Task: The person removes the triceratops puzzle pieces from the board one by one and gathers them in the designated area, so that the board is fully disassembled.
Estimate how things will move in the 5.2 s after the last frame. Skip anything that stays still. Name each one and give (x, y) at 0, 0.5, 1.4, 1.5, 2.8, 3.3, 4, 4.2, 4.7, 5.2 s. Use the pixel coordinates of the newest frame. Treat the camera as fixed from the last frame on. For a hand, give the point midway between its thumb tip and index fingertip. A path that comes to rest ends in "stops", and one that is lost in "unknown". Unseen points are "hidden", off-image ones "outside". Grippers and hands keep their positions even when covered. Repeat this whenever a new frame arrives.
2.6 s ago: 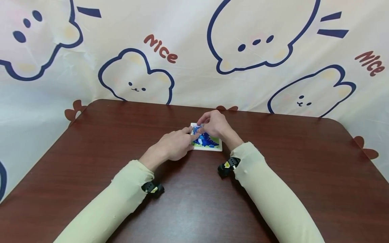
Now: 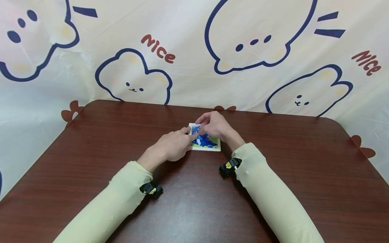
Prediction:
blue and lilac corner puzzle piece: (196, 128) (196, 128) (197, 126) (198, 126) (204, 122) (215, 121) (229, 125) (232, 126) stops
right hand: (193, 128) (194, 127) (195, 126) (195, 127) (202, 122) (213, 120) (227, 123) (229, 125) stops

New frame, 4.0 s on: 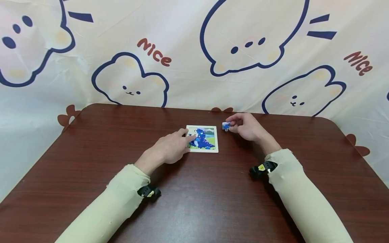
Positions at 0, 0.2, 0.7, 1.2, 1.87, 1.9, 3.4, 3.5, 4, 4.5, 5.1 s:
right hand: (224, 125) (226, 127) (228, 128) (228, 128) (228, 128) (228, 128) (213, 122) (208, 123) (199, 128) stops

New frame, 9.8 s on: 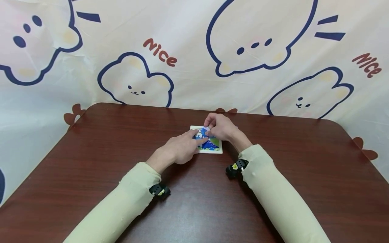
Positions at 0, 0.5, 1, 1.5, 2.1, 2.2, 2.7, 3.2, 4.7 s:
blue and lilac edge puzzle piece: (205, 130) (205, 130) (205, 130) (205, 131) (205, 130) (205, 130) (205, 130) (206, 131) (226, 120)
right hand: (201, 130) (202, 130) (201, 130) (201, 130) (201, 130) (200, 130) (201, 130) (201, 131) (225, 116)

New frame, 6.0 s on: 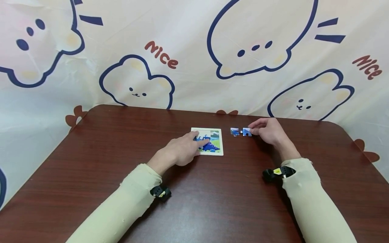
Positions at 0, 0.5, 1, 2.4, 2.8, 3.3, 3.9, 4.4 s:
left hand: (200, 148) (200, 148) (200, 148) (210, 149) stops
right hand: (246, 129) (245, 130) (245, 128) (246, 127) (241, 125) (226, 125) (213, 131) (214, 134)

